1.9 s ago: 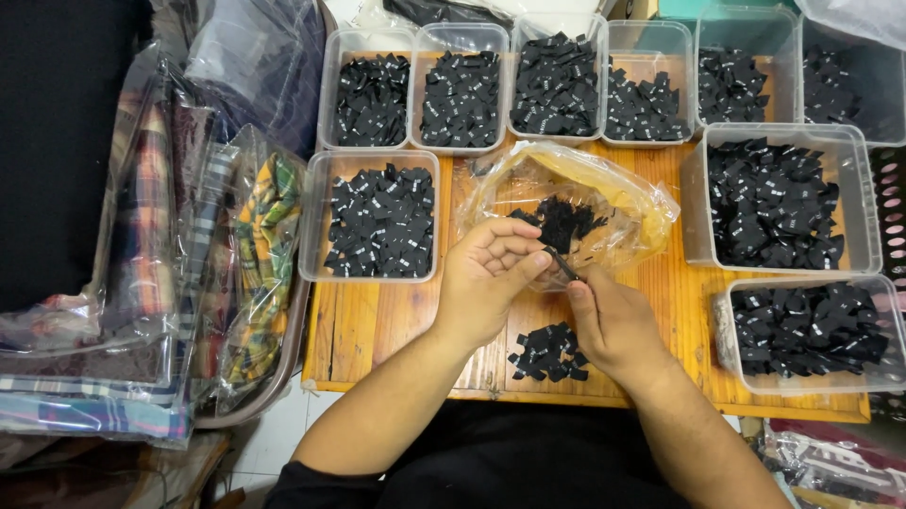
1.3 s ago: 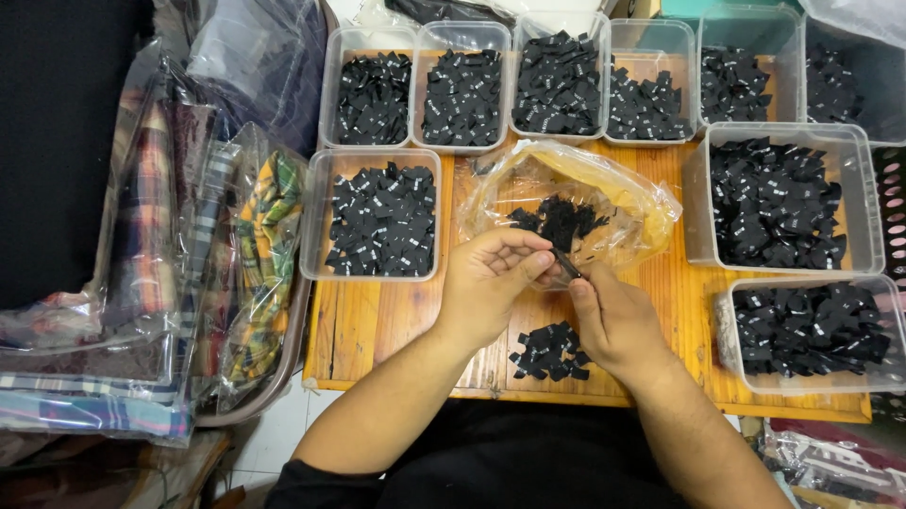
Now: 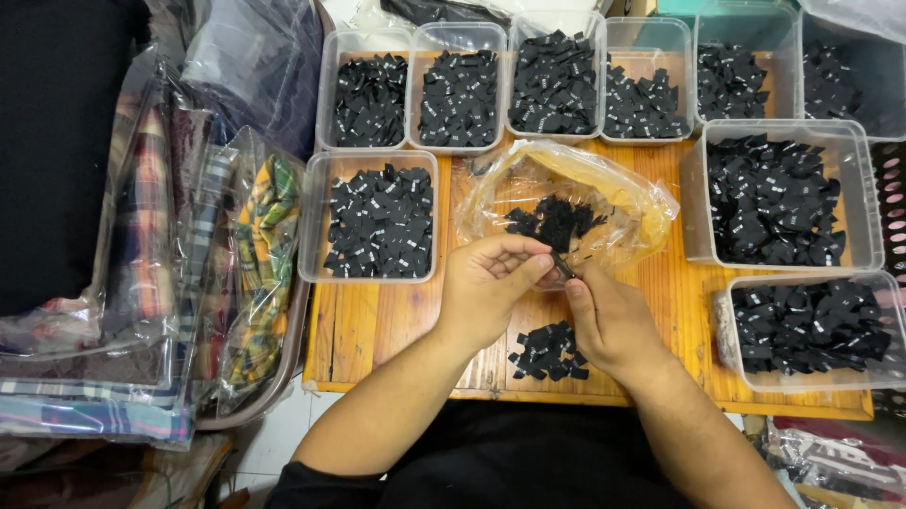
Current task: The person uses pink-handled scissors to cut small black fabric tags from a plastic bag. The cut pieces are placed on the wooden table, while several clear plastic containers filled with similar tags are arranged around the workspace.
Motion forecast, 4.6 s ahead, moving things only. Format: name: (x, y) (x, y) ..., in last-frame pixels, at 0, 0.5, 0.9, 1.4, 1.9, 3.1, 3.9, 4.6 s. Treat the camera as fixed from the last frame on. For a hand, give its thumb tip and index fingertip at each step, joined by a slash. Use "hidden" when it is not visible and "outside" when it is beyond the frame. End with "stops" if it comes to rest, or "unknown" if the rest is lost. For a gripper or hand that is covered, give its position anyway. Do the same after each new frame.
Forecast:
pink-handled thread scissors: (568, 271) (570, 271) (571, 271) (570, 269) (578, 267) (623, 260) (619, 274) (617, 282)
small black fabric tag: (553, 254) (556, 255) (557, 255) (559, 256) (557, 254) (463, 234) hidden hidden
left hand: (550, 258)/(551, 247) (551, 256)/(552, 244) (550, 258)/(551, 245) (555, 261)/(557, 249) (552, 257)/(554, 243) (458, 248)/(454, 221) (521, 348)/(525, 337) (541, 348)/(542, 343)
right hand: (574, 280)/(563, 285) (582, 280)/(566, 293) (584, 280)/(565, 293) (585, 279)/(565, 299) (593, 273)/(571, 301) (608, 278)/(600, 271) (587, 288)/(594, 253) (582, 302)/(584, 275)

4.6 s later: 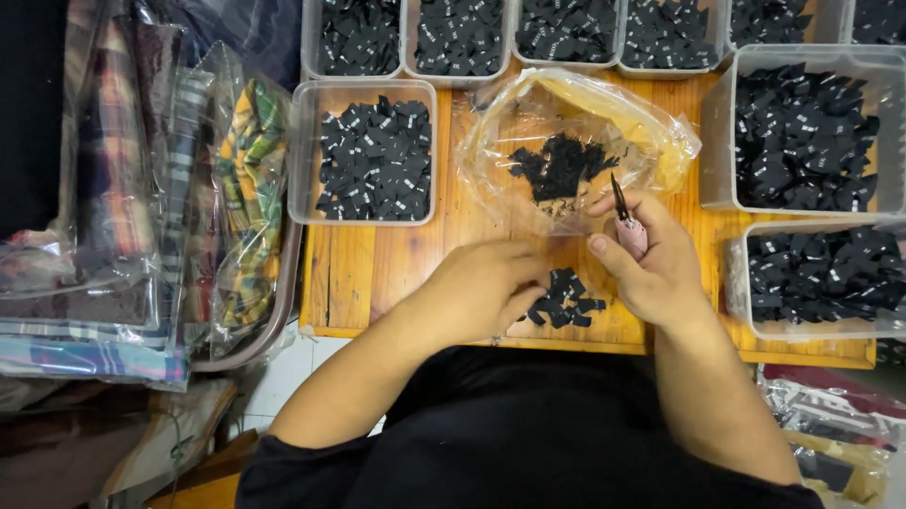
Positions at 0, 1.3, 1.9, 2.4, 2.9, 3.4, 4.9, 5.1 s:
pink-handled thread scissors: (627, 222) (600, 286) (641, 245) (645, 234) (648, 237) (649, 234) (665, 214) (659, 216)
small black fabric tag: hidden (564, 232) (559, 242) (570, 244) (581, 252) (582, 246) hidden hidden
left hand: (543, 291)/(544, 286) (557, 233)/(556, 214) (551, 235)/(541, 198) (561, 240)/(544, 207) (572, 257)/(564, 227) (574, 255)/(568, 227) (565, 241)/(581, 228) (556, 285)/(552, 270)
right hand: (588, 243)/(592, 214) (569, 258)/(562, 242) (581, 243)/(584, 228) (581, 245)/(580, 231) (583, 248)/(585, 239) (586, 245)/(585, 235) (620, 223)/(608, 188) (619, 223)/(605, 190)

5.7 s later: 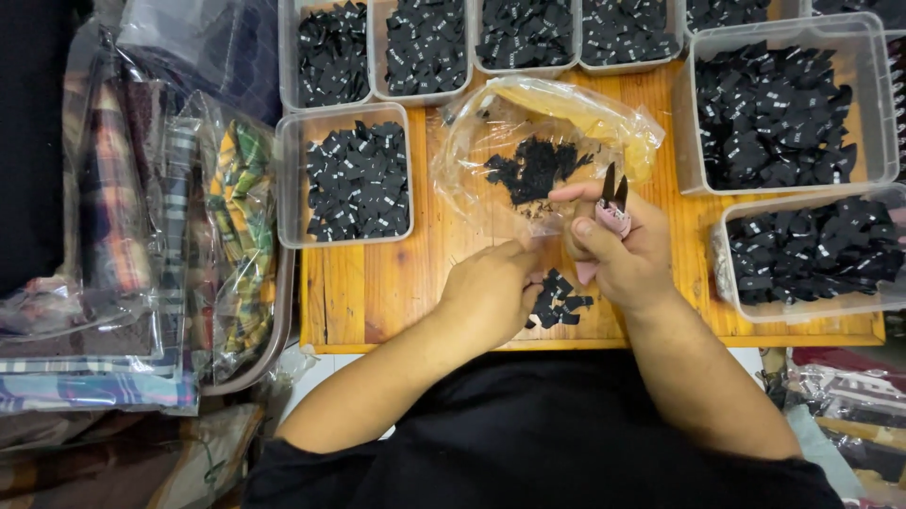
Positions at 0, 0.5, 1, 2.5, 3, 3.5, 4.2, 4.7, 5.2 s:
pink-handled thread scissors: (613, 209) (613, 210) (599, 242) (559, 232) (557, 229) (554, 226) (556, 214) (574, 204) (567, 207)
small black fabric tag: hidden hidden (534, 254) (537, 217) (534, 213) (534, 209) (538, 199) (529, 191) (530, 192)
left hand: (537, 289)/(535, 277) (534, 282)/(541, 276) (530, 260)/(535, 254) (537, 218)/(541, 214) (532, 215)/(540, 208) (531, 208)/(538, 201) (534, 199)/(540, 194) (517, 191)/(522, 172) (520, 195)/(520, 181)
right hand: (576, 223)/(561, 193) (582, 231)/(562, 203) (574, 247)/(554, 235) (560, 241)/(554, 238) (557, 239)/(556, 242) (558, 237)/(558, 240) (568, 222)/(562, 241) (590, 214)/(574, 241) (582, 214)/(572, 246)

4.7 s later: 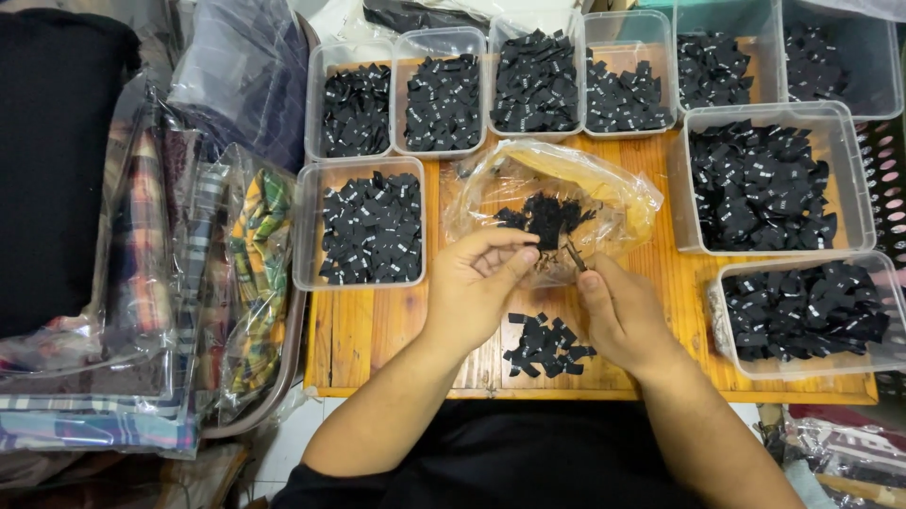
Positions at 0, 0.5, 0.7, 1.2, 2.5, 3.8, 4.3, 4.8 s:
pink-handled thread scissors: (579, 262) (573, 265) (569, 267) (560, 272) (565, 261) (557, 264) (598, 263) (607, 263)
left hand: (528, 250)/(533, 233) (531, 255)/(532, 241) (532, 255)/(528, 243) (540, 259)/(522, 234) (533, 252)/(519, 236) (537, 260)/(521, 237) (505, 253)/(513, 229) (530, 250)/(521, 226)
right hand: (595, 272)/(578, 296) (588, 272)/(577, 300) (585, 276)/(574, 303) (570, 278)/(556, 294) (578, 264)/(567, 298) (565, 267)/(557, 291) (613, 267)/(587, 295) (623, 273)/(594, 294)

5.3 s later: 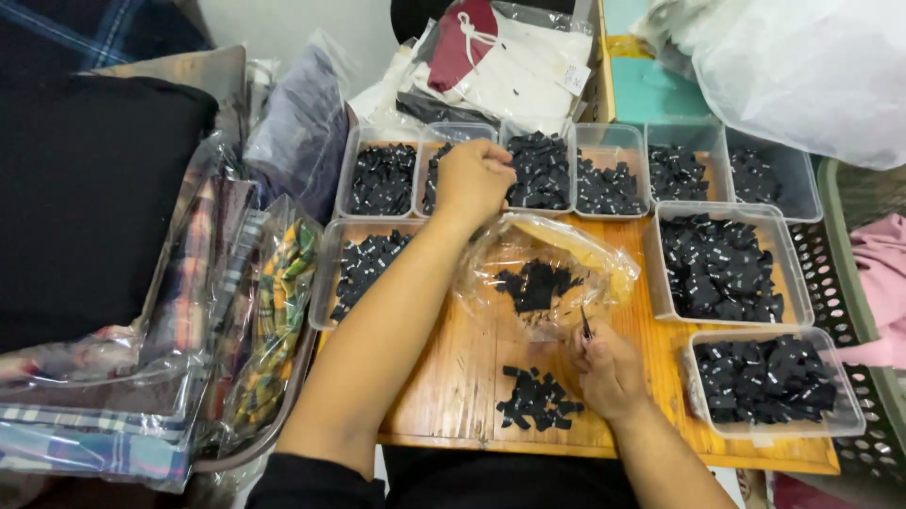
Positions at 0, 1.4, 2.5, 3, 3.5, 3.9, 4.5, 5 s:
pink-handled thread scissors: (586, 331) (594, 326) (571, 329) (565, 324) (564, 325) (560, 323) (591, 316) (589, 317)
left hand: (508, 175)/(509, 163) (521, 373)/(525, 363) (554, 311)/(555, 304) (551, 309)/(554, 304) (556, 314)/(557, 308) (550, 313)/(554, 310) (546, 312)/(550, 303) (535, 300)/(543, 297)
right hand: (598, 335)/(573, 356) (606, 334)/(578, 349) (580, 336)/(561, 350) (572, 336)/(559, 342) (574, 331)/(557, 344) (567, 329)/(555, 346) (601, 324)/(576, 344) (600, 325)/(576, 345)

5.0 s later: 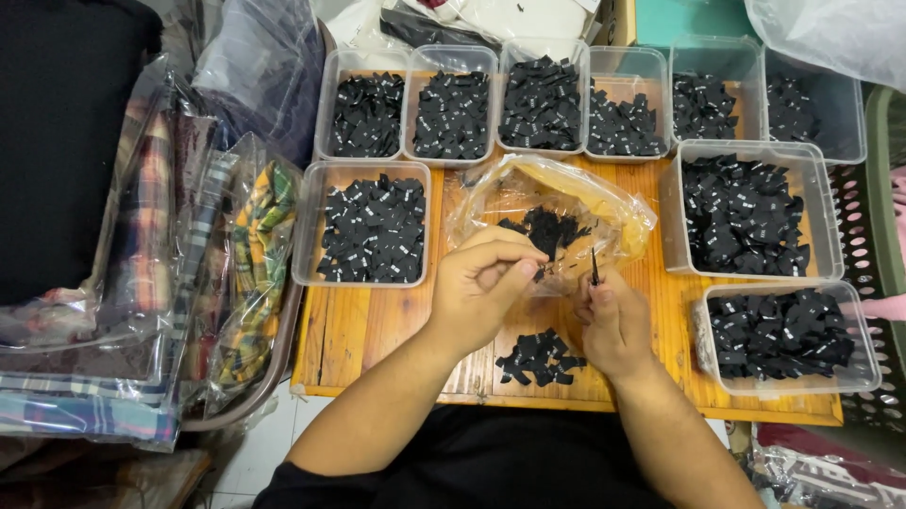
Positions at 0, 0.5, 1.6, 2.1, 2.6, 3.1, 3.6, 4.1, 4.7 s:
pink-handled thread scissors: (595, 276) (594, 275) (577, 280) (566, 281) (563, 280) stops
small black fabric tag: (541, 271) (546, 266) (538, 254) (543, 256) (550, 258) stops
left hand: (537, 260)/(546, 256) (546, 274)/(532, 237) (537, 259)/(539, 233) (537, 255)/(537, 240) (545, 260)/(545, 249) (551, 265)/(554, 256) stops
right hand: (608, 286)/(579, 305) (607, 286)/(576, 305) (591, 286)/(569, 309) (578, 287)/(559, 309) (574, 290)/(558, 308) stops

